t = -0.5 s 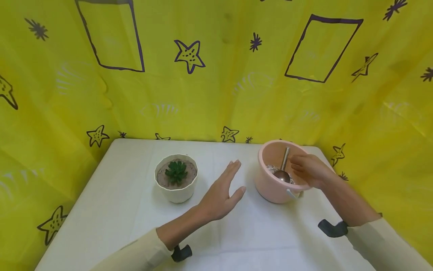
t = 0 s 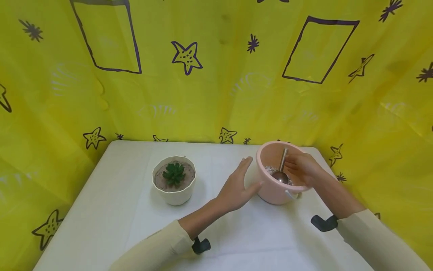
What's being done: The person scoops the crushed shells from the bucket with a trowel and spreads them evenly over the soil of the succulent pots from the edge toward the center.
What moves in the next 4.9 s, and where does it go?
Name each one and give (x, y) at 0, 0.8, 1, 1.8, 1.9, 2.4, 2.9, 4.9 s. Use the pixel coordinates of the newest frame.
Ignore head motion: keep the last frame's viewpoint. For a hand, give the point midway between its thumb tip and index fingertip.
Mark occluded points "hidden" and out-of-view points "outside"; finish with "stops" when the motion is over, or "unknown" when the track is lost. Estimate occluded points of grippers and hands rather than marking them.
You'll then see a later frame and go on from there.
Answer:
metal scoop trowel: (280, 173) (280, 173) (280, 173) (287, 160) (289, 158) (290, 159) (289, 163) hidden
left hand: (261, 169) (269, 165) stops
right hand: (284, 154) (286, 152) (285, 151) (302, 139) (305, 137) (306, 142) (304, 150) unknown

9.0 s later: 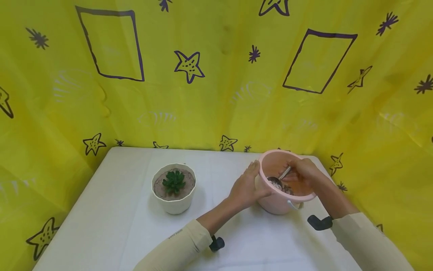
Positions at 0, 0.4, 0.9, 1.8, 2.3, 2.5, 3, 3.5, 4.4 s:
metal scoop trowel: (278, 180) (279, 179) (279, 179) (281, 176) (282, 174) (281, 174) (282, 173) (284, 170) (286, 167)
right hand: (289, 166) (289, 165) (290, 165) (295, 160) (297, 159) (297, 158) (298, 158) (304, 157) (308, 157)

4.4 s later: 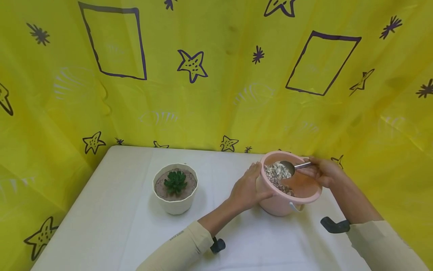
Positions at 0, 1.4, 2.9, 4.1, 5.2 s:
metal scoop trowel: (288, 168) (295, 163) (299, 167) (279, 156) (238, 154)
left hand: (272, 177) (273, 177) (272, 176) (246, 165) (203, 162)
right hand: (310, 158) (322, 161) (327, 163) (306, 151) (264, 147)

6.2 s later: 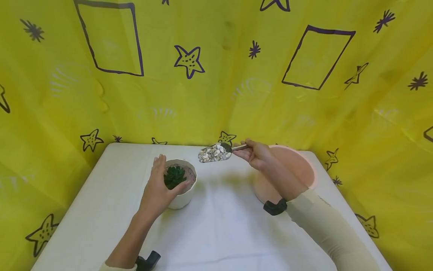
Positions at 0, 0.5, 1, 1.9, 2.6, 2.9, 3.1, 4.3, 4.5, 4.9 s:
metal scoop trowel: (221, 151) (211, 161) (210, 163) (209, 162) stops
left hand: (178, 169) (176, 178) (175, 180) unknown
right hand: (247, 141) (237, 149) (236, 150) (234, 148) (234, 146) stops

